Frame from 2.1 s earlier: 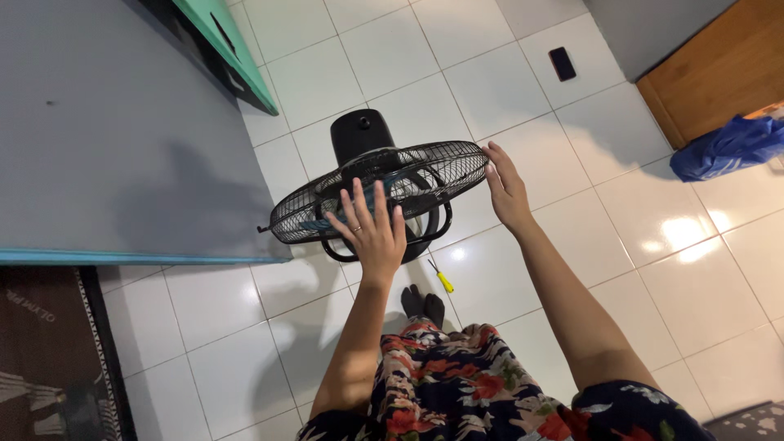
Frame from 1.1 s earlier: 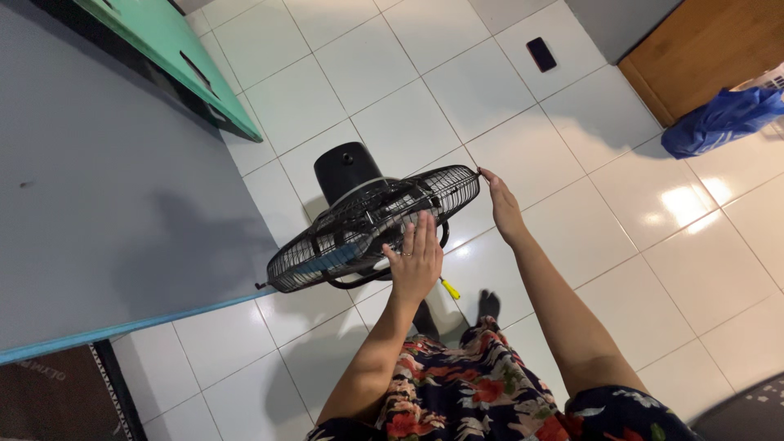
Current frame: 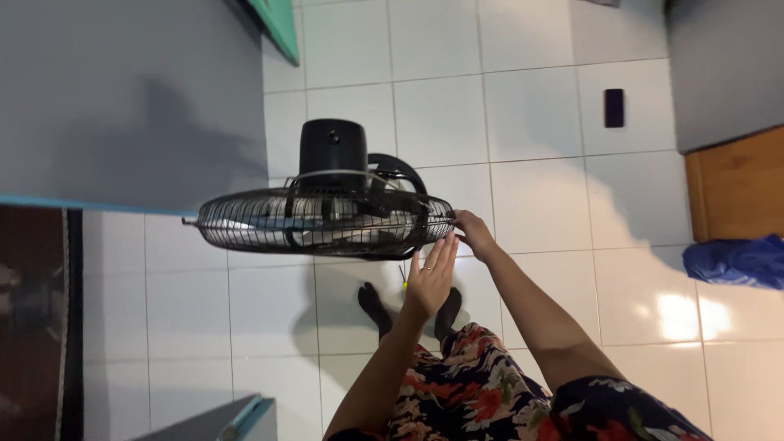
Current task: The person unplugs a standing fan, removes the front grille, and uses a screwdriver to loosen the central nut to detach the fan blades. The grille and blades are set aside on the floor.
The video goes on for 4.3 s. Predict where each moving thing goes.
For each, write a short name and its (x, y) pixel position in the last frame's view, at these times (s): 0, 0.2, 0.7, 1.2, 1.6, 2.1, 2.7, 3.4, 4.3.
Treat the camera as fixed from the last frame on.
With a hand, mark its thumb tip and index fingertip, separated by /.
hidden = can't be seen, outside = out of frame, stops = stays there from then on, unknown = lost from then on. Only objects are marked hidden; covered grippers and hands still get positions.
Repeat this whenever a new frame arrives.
left hand: (445, 265)/(453, 238) (445, 268)/(453, 242) (453, 262)/(457, 240) (455, 262)/(457, 240) (454, 259)/(455, 238) (449, 265)/(452, 244) (394, 275)/(381, 259) (303, 264)/(326, 244) (304, 262)/(326, 242)
right hand: (460, 211)/(450, 213) (454, 214)/(444, 216) (441, 215)/(437, 221) (441, 216)/(437, 219) (441, 214)/(437, 219) (446, 214)/(437, 220) (450, 213)/(429, 217) (418, 219)/(399, 215) (399, 213)/(381, 206)

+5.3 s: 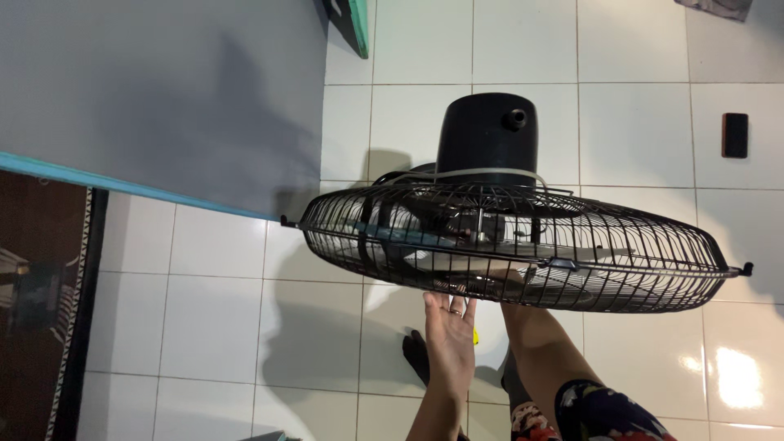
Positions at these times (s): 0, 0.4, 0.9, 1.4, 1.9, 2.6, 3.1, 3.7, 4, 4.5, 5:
left hand: (425, 297)/(445, 295) (440, 295)/(456, 276) (440, 292)/(452, 278) (443, 295)/(459, 284) (444, 296)/(455, 282) (398, 293)/(419, 281) (360, 288)/(385, 277) (361, 260)/(377, 250) (369, 236)/(383, 227) (377, 236)/(389, 221) (372, 226)/(384, 213)
right hand: (525, 225)/(501, 211) (528, 229)/(503, 216) (516, 220)/(490, 209) (506, 218)/(480, 208) (490, 219)/(463, 210) (486, 228)/(458, 217) (489, 232)/(461, 216) (489, 226)/(457, 208) (488, 228)/(456, 208) (487, 235)/(455, 207) (462, 242)/(435, 214)

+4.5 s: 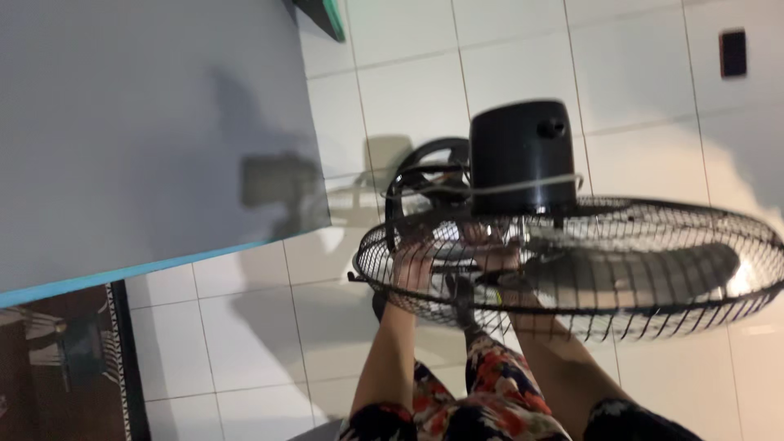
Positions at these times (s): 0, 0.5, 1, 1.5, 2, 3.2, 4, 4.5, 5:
left hand: (415, 244)/(423, 228) (408, 237)/(417, 221) (387, 233)/(411, 222) (385, 236)/(393, 236) (389, 236)/(392, 236) (361, 283)/(361, 216) (396, 298)/(403, 232) stops
right hand: (528, 230)/(491, 207) (503, 240)/(469, 215) (464, 239)/(438, 220) (453, 242)/(431, 226) (449, 239)/(430, 226) (399, 252)/(395, 239) (369, 234)/(367, 216) (369, 235)/(370, 218) (370, 233)/(377, 217)

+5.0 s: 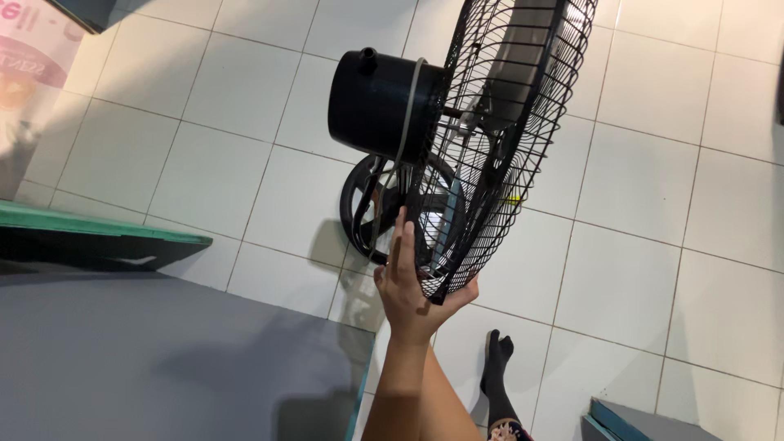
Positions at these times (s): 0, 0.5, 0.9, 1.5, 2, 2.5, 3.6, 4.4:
left hand: (473, 268)/(409, 225) (472, 266)/(409, 223) (470, 276)/(409, 232) (473, 276)/(403, 232) (462, 285)/(406, 258) (439, 303)/(428, 295) (447, 288)/(425, 294) (422, 291)/(423, 287)
right hand: (395, 282)/(384, 269) (397, 279)/(392, 263) (403, 283)/(402, 263) (445, 280)/(423, 274) (508, 267)/(482, 258) (600, 258)/(561, 247) (616, 164)/(572, 156) outside

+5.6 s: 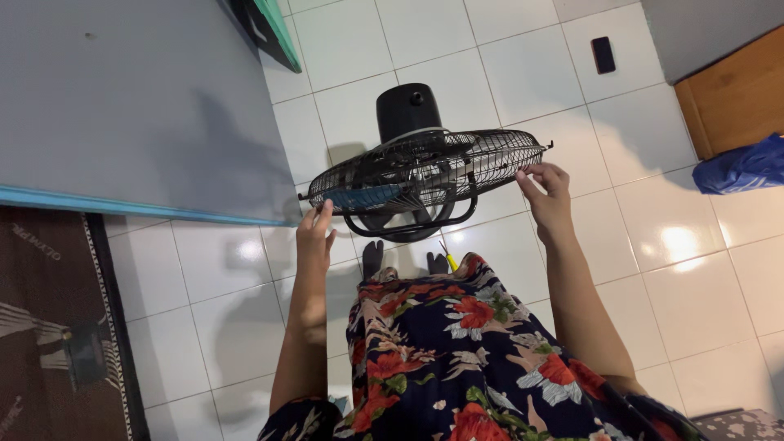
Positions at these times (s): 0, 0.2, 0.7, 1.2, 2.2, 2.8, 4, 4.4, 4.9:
round black wire front fan grille: (429, 185) (429, 185) (429, 185) (430, 185) (432, 206) (447, 227) (478, 300) (526, 279) (595, 254)
left hand: (326, 204)/(329, 206) (328, 201)/(331, 205) (330, 208)/(332, 205) (329, 209)/(334, 209) (345, 230)/(345, 230) (340, 269)/(349, 259) (383, 327)/(380, 328) (437, 311)/(436, 306) (509, 279)/(501, 269)
right hand: (521, 176)/(524, 173) (520, 174)/(523, 173) (526, 178)/(529, 173) (526, 178)/(530, 173) (525, 200)/(526, 194) (548, 209)/(544, 203) (599, 316)/(586, 297) (651, 304)/(637, 296) (718, 294)/(704, 293)

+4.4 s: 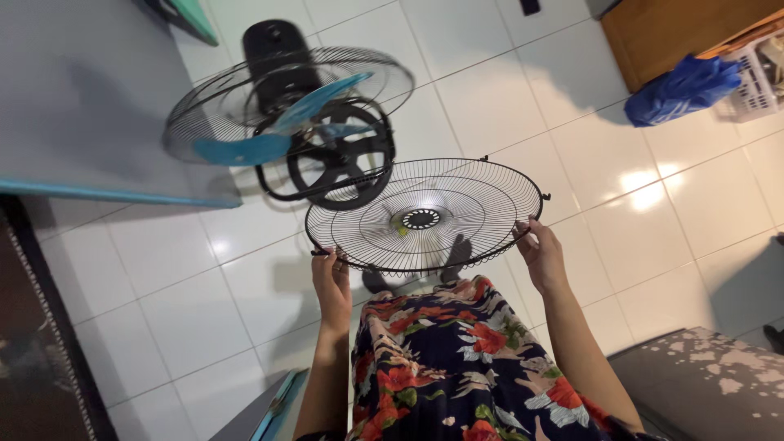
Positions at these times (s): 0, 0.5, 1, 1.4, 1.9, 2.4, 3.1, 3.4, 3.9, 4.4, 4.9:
round black wire front fan grille: (421, 217) (490, 184) (519, 165) (523, 143) (506, 125) (495, 124) (480, 130) (475, 135) (468, 140) stops
left hand: (331, 258)/(330, 254) (406, 219)/(399, 211) (439, 200)/(421, 188) (444, 190)/(432, 176) (442, 173)/(428, 164) (440, 171)/(425, 159) (436, 172)/(423, 166) (434, 176)/(419, 172) (431, 179)/(423, 174) (430, 182)/(422, 178) (427, 185)/(423, 182)
right hand: (537, 223)/(528, 220) (599, 205)/(590, 207) (615, 205)/(608, 197) (609, 195)/(602, 179) (577, 182)/(577, 166) (558, 173)/(559, 160) (537, 170)/(537, 159) (529, 170)/(529, 160) (519, 171)/(519, 161) (513, 169)/(517, 159) (508, 168)/(513, 160)

